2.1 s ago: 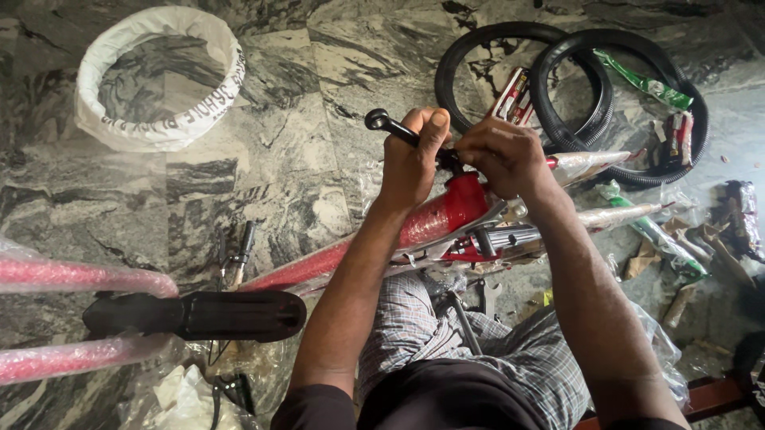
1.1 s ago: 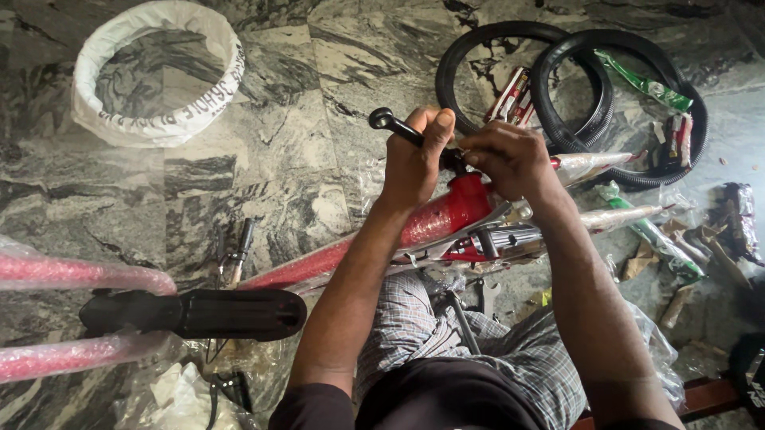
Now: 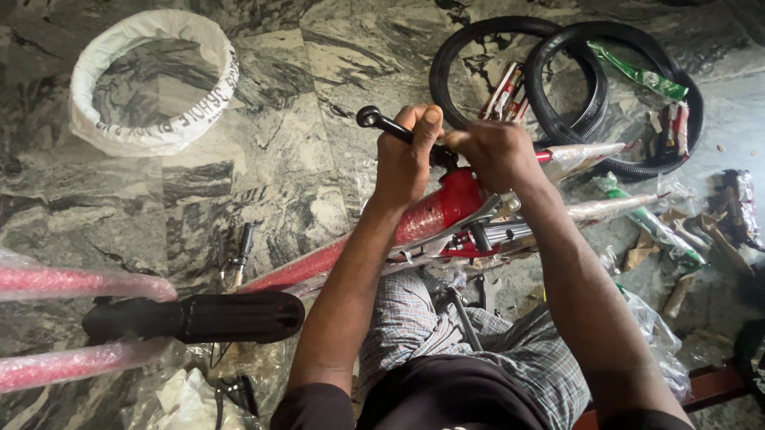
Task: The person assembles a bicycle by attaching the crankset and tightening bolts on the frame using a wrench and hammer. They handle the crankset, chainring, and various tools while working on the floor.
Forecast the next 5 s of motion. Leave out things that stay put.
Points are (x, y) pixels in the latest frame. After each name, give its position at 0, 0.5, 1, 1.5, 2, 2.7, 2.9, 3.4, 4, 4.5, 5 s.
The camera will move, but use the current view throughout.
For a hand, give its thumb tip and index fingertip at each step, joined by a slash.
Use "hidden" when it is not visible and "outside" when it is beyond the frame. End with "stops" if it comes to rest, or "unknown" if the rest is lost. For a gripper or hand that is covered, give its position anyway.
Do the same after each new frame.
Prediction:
black crank arm: (403, 135) (401, 136) (394, 135) (398, 129) (407, 133) (402, 156) stops
steel-handled hammer: (464, 317) (464, 317) (464, 317) (464, 317) (464, 317) (464, 317) (464, 317) (464, 317) (480, 350) (484, 347) (494, 340)
red bicycle frame in wrapping: (416, 221) (416, 221) (416, 221) (416, 221) (416, 221) (379, 245) (378, 246) (389, 243) (407, 251) (398, 255) (395, 253)
left hand: (432, 113)/(438, 126) (430, 111)/(436, 124) (428, 112)/(434, 123) (435, 110)/(438, 119) (437, 145)/(423, 141) (528, 286)/(532, 273) (524, 275)/(524, 269) (517, 266)/(515, 249) (521, 269)/(519, 248) (510, 280)/(511, 253) (509, 283)/(507, 255)
right hand: (456, 138)/(469, 144) (447, 142)/(445, 112) (440, 135)/(442, 127) (447, 139)/(447, 122) (470, 134)/(472, 132) (569, 254)/(595, 231) (589, 270)/(615, 258) (475, 332)/(479, 320) (506, 368)/(505, 357) (475, 350)/(484, 353) (471, 344)/(479, 339)

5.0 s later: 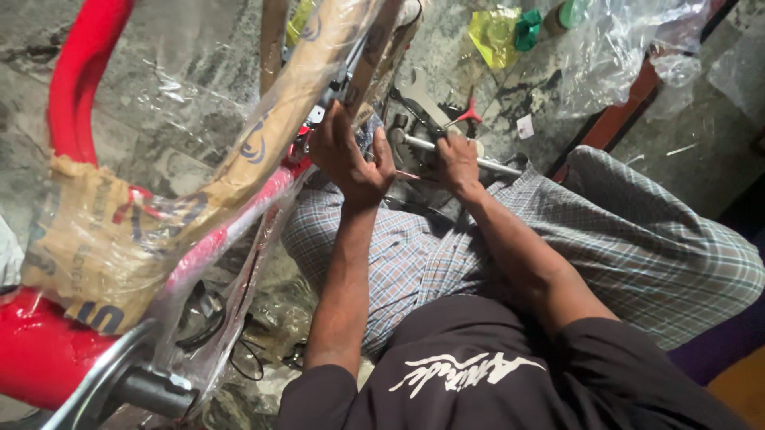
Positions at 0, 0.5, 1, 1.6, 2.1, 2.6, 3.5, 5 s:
small silver wrench: hidden hidden (413, 147) (289, 143) outside outside outside outside
steel-handled hammer: (445, 150) (420, 135) stops
red bicycle frame in wrapping: (203, 245) (198, 244) (137, 250) stops
left hand: (375, 126)/(337, 105) (375, 128)/(341, 104) (397, 216)/(386, 183) outside outside outside outside outside
right hand: (434, 162)/(438, 152) (413, 195)/(411, 181) (415, 182)/(405, 177) (164, 105)/(139, 87) outside outside outside outside

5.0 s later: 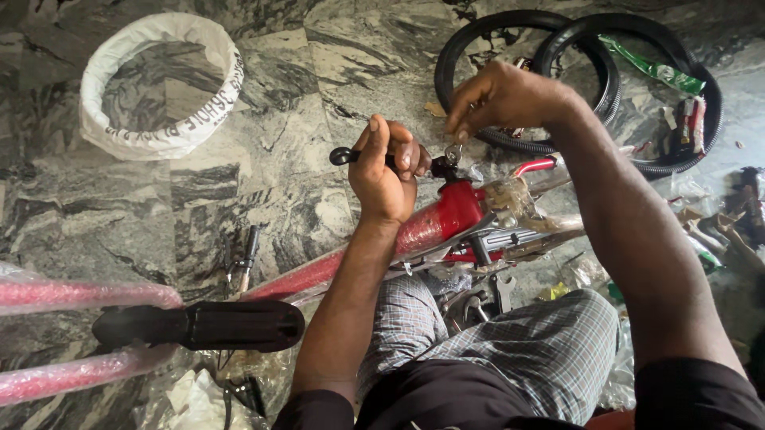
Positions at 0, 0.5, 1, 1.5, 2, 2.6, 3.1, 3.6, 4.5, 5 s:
black crank arm: (391, 161) (395, 161) (452, 116) (448, 125) (440, 132) (428, 137) (431, 134) (437, 132) (421, 146) (421, 146)
small silver wrench: (459, 141) (477, 172) (491, 145) (470, 133) (462, 141) (466, 134) (489, 168) (543, 203) (622, 254) (599, 295)
left hand: (367, 122)/(402, 139) (379, 116)/(410, 133) (475, 73)/(487, 100) (426, 106)/(458, 84) (412, 108)/(444, 124) (399, 115)/(426, 122) (406, 109)/(428, 121) (412, 111)/(433, 122) (450, 234)/(443, 226) (540, 293)/(540, 288)
right hand: (460, 133)/(452, 127) (498, 182)/(483, 161) (508, 150)/(500, 140) (463, 111)/(480, 119) (446, 76)/(437, 73) (448, 86)/(444, 77) (494, 174)/(495, 166) (519, 165)/(507, 171) (613, 249)/(597, 238) (595, 283)/(585, 274)

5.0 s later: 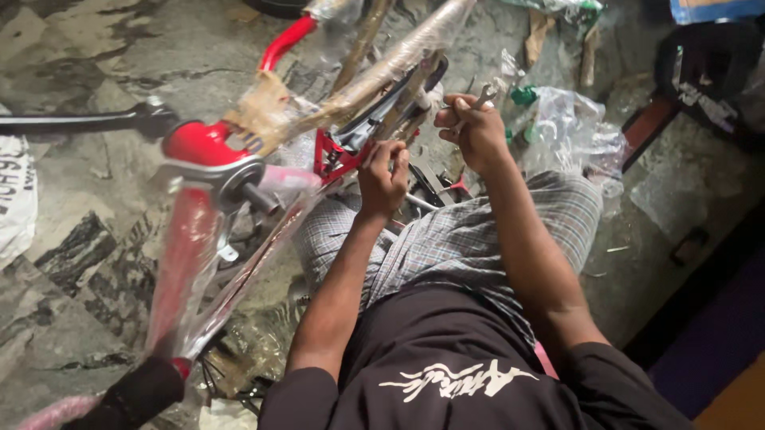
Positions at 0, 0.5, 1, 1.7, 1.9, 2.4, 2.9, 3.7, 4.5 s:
small silver wrench: (475, 109) (481, 159) (454, 167) (458, 189) (451, 180) stops
small metal cotter pin: hidden hidden hidden hidden hidden hidden hidden (489, 118) (379, 148)
left hand: (403, 151)/(402, 146) (429, 172)/(431, 164) (445, 192)/(450, 180) (459, 221)/(464, 219) (458, 275)/(457, 273) (489, 293)/(487, 290) (476, 278)/(476, 276) (474, 264)/(476, 263) (379, 153)/(384, 134)
right hand: (460, 101)/(448, 99) (480, 160)/(483, 154) (479, 166)/(475, 162) (526, 130)/(522, 124) (528, 122)/(529, 122) (488, 146)/(485, 142) (488, 92)/(493, 74) (491, 107)/(485, 106) (384, 132)/(392, 131)

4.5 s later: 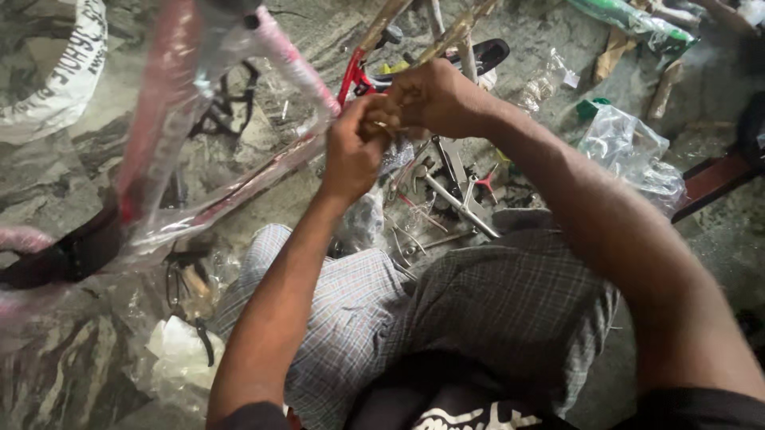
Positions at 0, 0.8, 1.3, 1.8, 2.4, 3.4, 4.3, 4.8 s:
black chainring with crank arm: (447, 155) (447, 155) (447, 155) (447, 155) (447, 155) (448, 156) (442, 156) (396, 161)
small metal cotter pin: (381, 124) (355, 157) (351, 166) (360, 169) (385, 180) hidden hidden hidden
red bicycle frame in wrapping: (257, 90) (257, 90) (257, 90) (257, 90) (257, 90) (257, 90) (258, 88) (258, 71)
left hand: (381, 130)/(390, 111) (342, 147)/(341, 159) (343, 155)/(340, 168) (352, 157)/(346, 169) (374, 168)/(366, 177) (363, 159)/(351, 152) (286, 82)/(292, 55) (295, 88)/(314, 84)
right hand: (390, 108)/(401, 110) (367, 158)/(363, 148) (363, 157)/(354, 152) (373, 164)/(362, 159) (390, 154)/(379, 166) (444, 160)/(455, 159) (456, 136)/(466, 145) (441, 116)/(436, 134)

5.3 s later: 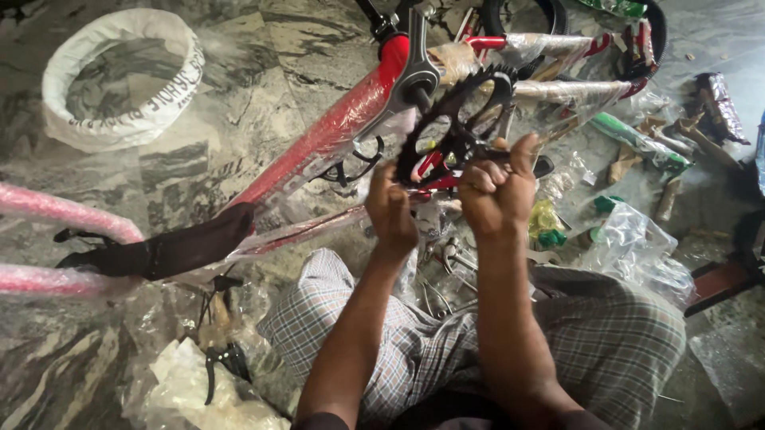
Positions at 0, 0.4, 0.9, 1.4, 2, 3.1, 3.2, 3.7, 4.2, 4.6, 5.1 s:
black crank arm: (373, 12) (373, 12) (373, 12) outside outside stops
black chainring with crank arm: (458, 129) (426, 109) (425, 106) (420, 87) (413, 99) (409, 104) (409, 104) (409, 104) (402, 106) stops
small metal cotter pin: hidden hidden hidden hidden hidden hidden (415, 191) (444, 106) (426, 121) stops
left hand: (398, 188)/(409, 163) (378, 143)/(379, 154) (379, 129)/(370, 136) outside (327, 10)/(335, 5) (397, 186)/(429, 173) (395, 181)/(425, 173) (413, 150)/(404, 143) (407, 130)/(411, 133) (408, 131)/(412, 140) (408, 134)/(408, 140)
right hand: (537, 140)/(510, 149) (491, 141)/(462, 157) (436, 139)/(437, 144) (430, 115)/(434, 141) (437, 128)/(450, 154) (422, 209)/(416, 195) (425, 197)/(418, 182) (449, 118)/(445, 92) (432, 134)/(430, 115) (442, 121)/(434, 119) (443, 112)/(450, 111)

